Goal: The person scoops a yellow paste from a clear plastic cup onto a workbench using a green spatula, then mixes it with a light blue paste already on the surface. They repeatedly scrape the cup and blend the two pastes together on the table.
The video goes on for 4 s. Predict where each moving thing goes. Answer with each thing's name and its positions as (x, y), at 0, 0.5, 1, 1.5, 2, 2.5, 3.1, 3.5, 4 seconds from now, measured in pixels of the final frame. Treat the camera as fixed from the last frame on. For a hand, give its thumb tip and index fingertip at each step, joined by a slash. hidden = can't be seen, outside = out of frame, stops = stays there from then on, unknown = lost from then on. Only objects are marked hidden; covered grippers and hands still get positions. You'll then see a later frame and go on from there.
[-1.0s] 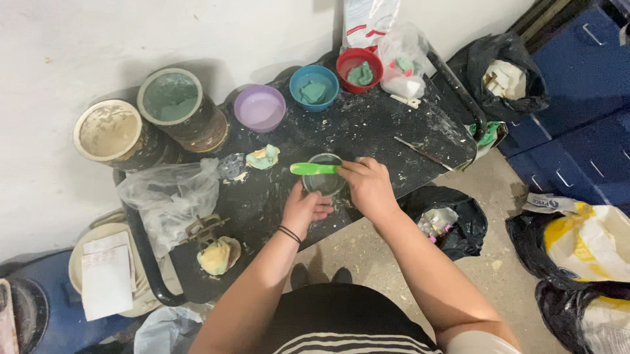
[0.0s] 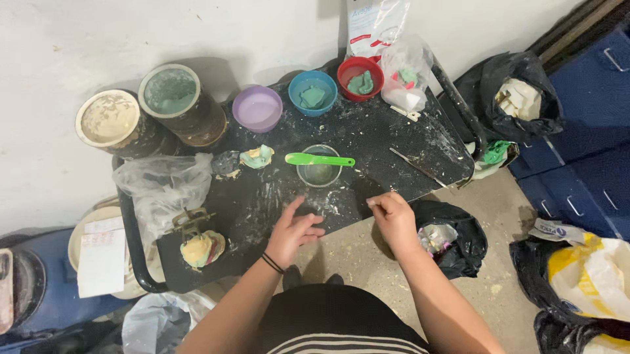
green spatula: (320, 159) (320, 160) (316, 164) (293, 179) stops
clear plastic cup: (319, 168) (319, 169) (315, 173) (290, 189) (288, 197) stops
left hand: (313, 215)/(302, 200) (314, 182)/(296, 177) (312, 187)/(296, 176) (288, 200)/(272, 191) (305, 237)/(302, 226) (361, 243)/(356, 195) (233, 217)/(282, 182) (306, 218)/(312, 194) (310, 222)/(287, 234)
right hand: (371, 205)/(369, 205) (377, 199)/(384, 214) (360, 200)/(362, 196) (343, 206)/(344, 199) (364, 224)/(362, 217) (402, 228)/(401, 197) (467, 267)/(427, 222) (397, 240)/(398, 227) (370, 234)/(385, 253)

